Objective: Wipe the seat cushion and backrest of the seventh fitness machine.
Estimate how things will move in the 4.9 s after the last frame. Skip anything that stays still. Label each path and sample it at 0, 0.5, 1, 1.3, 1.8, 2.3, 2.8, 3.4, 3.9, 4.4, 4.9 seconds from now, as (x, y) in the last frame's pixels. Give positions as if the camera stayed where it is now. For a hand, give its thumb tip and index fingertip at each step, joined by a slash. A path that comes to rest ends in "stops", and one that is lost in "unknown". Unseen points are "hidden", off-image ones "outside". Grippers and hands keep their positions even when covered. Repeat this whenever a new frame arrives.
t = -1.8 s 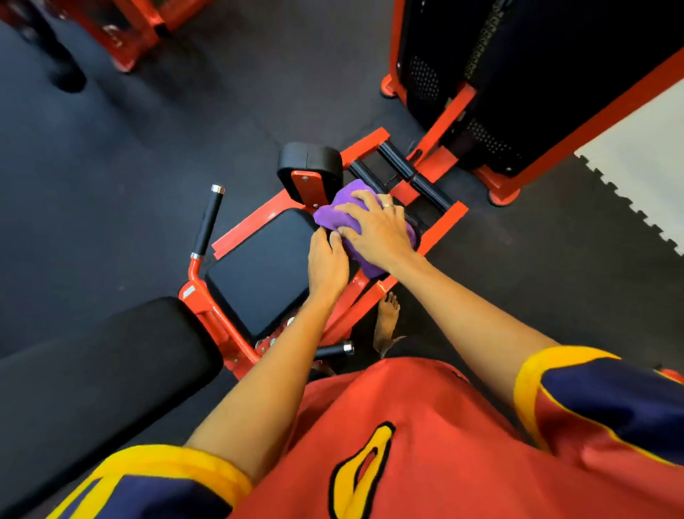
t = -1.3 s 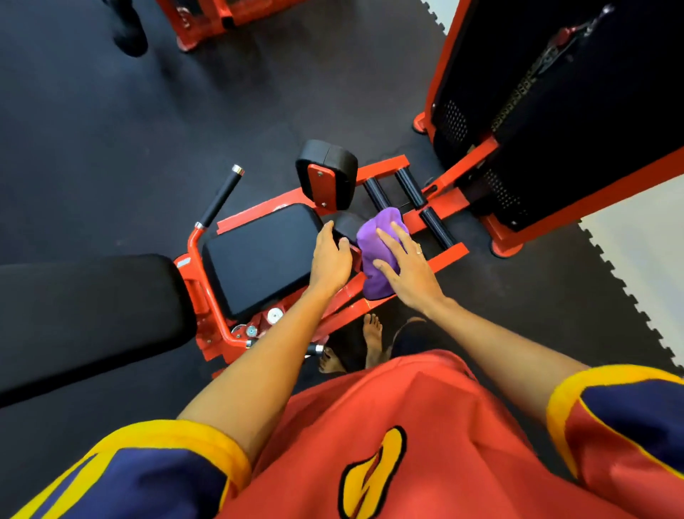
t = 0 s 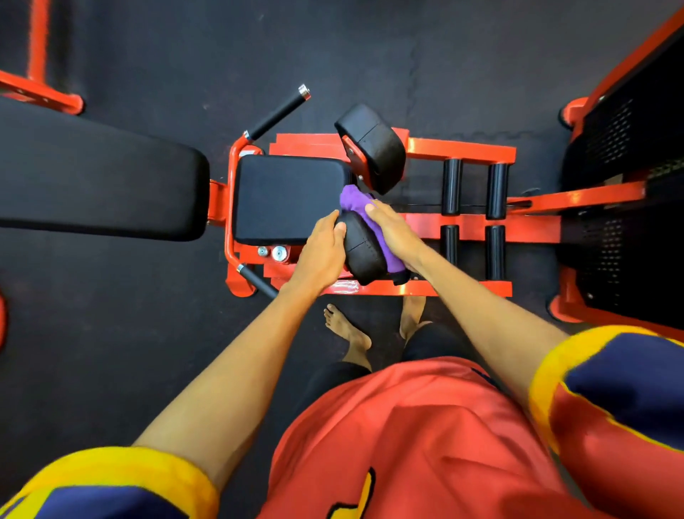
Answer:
purple cleaning cloth: (374, 223) (391, 251) (397, 251) (371, 229) (372, 220) (386, 229) (405, 175) (360, 123) (360, 121) (383, 122) (403, 157)
left hand: (340, 225)/(338, 215) (343, 238)/(339, 234) (341, 240)/(333, 229) (337, 218)/(344, 210) (337, 217)/(343, 210) (337, 214)/(337, 206) (358, 165)/(351, 152) (354, 145)/(340, 126) (348, 139)/(339, 126) (354, 135)/(337, 117) (348, 105)/(357, 124)
right hand: (365, 207)/(359, 204) (396, 234)/(387, 237) (398, 237)/(389, 240) (371, 216)/(361, 204) (358, 196)/(341, 199) (387, 208)/(373, 197) (414, 163)/(405, 141) (351, 95)/(341, 100) (351, 115)/(344, 111) (357, 114)/(357, 135) (389, 132)/(387, 142)

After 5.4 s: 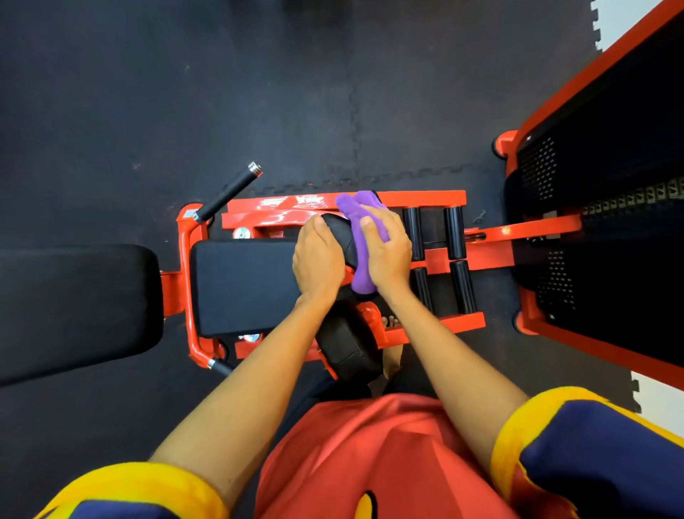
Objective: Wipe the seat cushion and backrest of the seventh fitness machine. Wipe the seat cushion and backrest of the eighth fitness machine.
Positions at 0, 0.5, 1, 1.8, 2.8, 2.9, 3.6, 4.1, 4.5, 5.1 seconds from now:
purple cleaning cloth: (362, 238) (367, 224) (374, 235) (250, 388) outside outside outside outside outside outside
left hand: (314, 221)/(327, 227) (311, 223)/(324, 229) (316, 222)/(326, 230) (227, 390)/(205, 366) outside outside outside outside outside outside
right hand: (367, 221)/(362, 213) (347, 213)/(335, 209) (350, 218)/(339, 214) (253, 408)/(212, 361) outside outside outside outside outside outside

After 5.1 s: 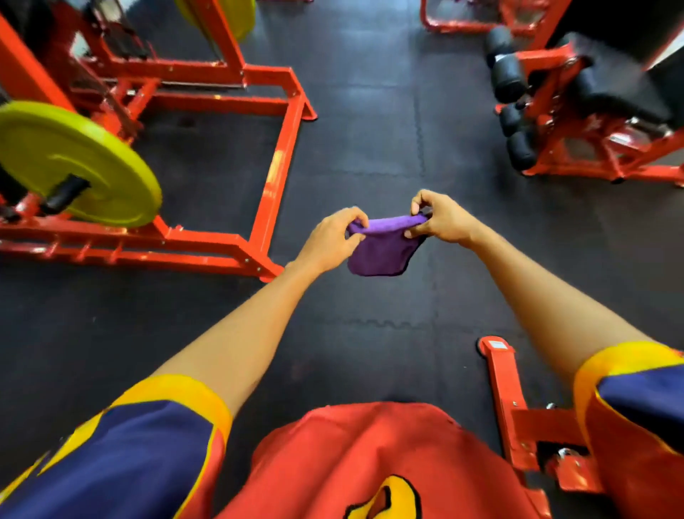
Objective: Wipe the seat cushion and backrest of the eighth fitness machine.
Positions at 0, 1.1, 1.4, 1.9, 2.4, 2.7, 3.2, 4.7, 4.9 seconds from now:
purple cleaning cloth: (385, 243) outside outside outside outside outside outside outside outside
left hand: (359, 232)/(364, 223) outside outside outside outside outside outside outside outside
right hand: (408, 233)/(419, 210) outside outside outside outside outside outside outside outside

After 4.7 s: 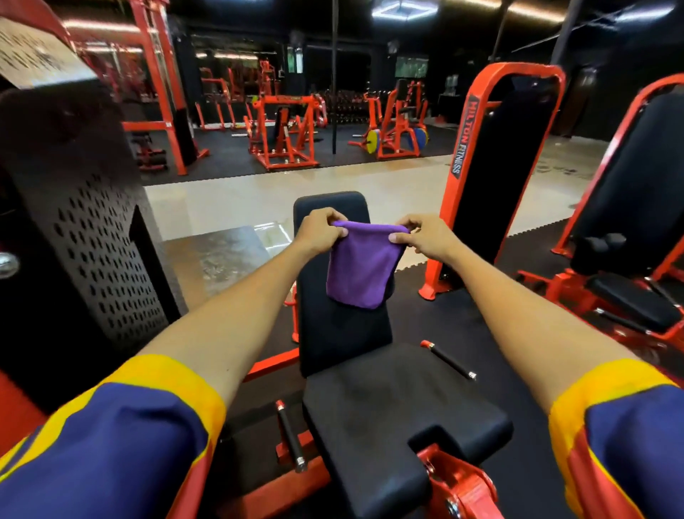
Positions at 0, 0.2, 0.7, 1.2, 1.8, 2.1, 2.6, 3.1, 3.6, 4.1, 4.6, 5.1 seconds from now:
purple cleaning cloth: (363, 263) (353, 255) (331, 226) (319, 199) (327, 199) (343, 196) (350, 200) (350, 207) (356, 221) (360, 206) (363, 209) (352, 210)
left hand: (342, 232)/(346, 226) (334, 227)/(334, 221) (315, 204)/(315, 201) (298, 190)/(307, 197) (300, 193)/(311, 196) (301, 195)/(311, 196) (301, 195)/(311, 196) (315, 194)/(322, 192) (329, 196)/(336, 191) (334, 197)/(342, 191) (333, 196)/(342, 191) (321, 195)/(331, 192)
right hand: (394, 239)/(396, 235) (376, 230)/(377, 227) (347, 201)/(346, 198) (305, 197)/(311, 190) (315, 194)/(319, 195) (336, 183)/(342, 189) (350, 187)/(358, 187) (350, 199)/(365, 197) (354, 214)/(370, 213) (361, 190)/(367, 195) (366, 194)/(369, 202) (345, 205)/(355, 197)

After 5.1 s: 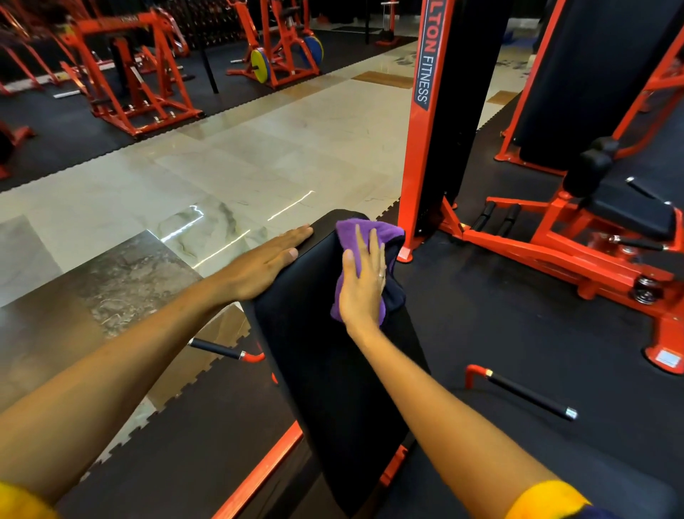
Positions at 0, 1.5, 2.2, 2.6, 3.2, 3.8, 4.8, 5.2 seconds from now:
purple cleaning cloth: (366, 262) (335, 270) (288, 331) (303, 369) (314, 339) (338, 297) (390, 321) (389, 304)
left hand: (292, 253)/(306, 231) (265, 264)/(286, 246) (266, 263)/(287, 248) (266, 263)/(286, 247) (266, 264)/(287, 248) (272, 265)/(289, 246) (363, 291)/(371, 244) (366, 291)/(376, 245)
right hand: (349, 255)/(361, 230) (331, 267)/(350, 243) (251, 358)/(281, 306) (272, 381)/(293, 333) (295, 330)/(320, 299) (329, 288)/(349, 264) (397, 296)/(409, 292) (394, 295)/(407, 283)

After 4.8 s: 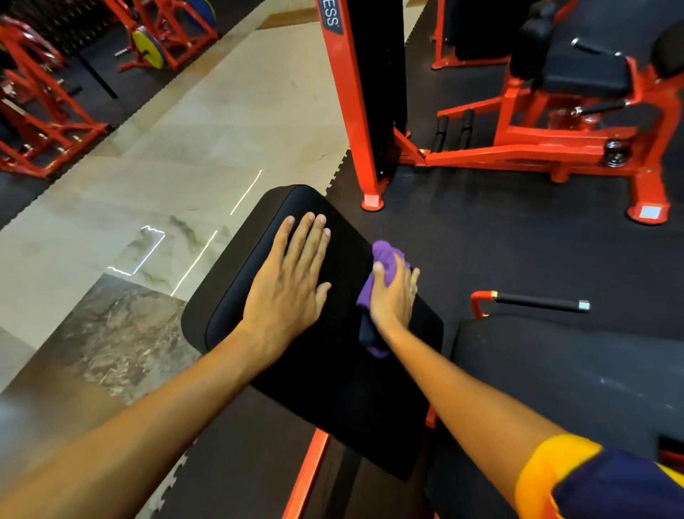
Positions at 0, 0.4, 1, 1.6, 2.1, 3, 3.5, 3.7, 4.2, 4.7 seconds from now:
purple cleaning cloth: (379, 289) (371, 273) (388, 278) (390, 301) (360, 350) (320, 403) (329, 387) (357, 373) (363, 353) (386, 325)
left hand: (335, 276)/(323, 220) (338, 275)/(329, 218) (340, 274)/(330, 217) (340, 278)/(330, 221) (333, 300)/(333, 250) (320, 357)/(323, 309) (319, 350)/(321, 308) (323, 349)/(323, 305) (345, 340)/(344, 294) (370, 305)/(369, 266)
right hand: (377, 261)/(389, 250) (373, 261)/(383, 242) (384, 238)/(384, 243) (390, 294)/(408, 284) (344, 358)/(366, 326) (294, 453)/(333, 375) (303, 425)/(339, 357) (344, 398)/(372, 350) (347, 383)/(368, 334) (365, 347)/(387, 308)

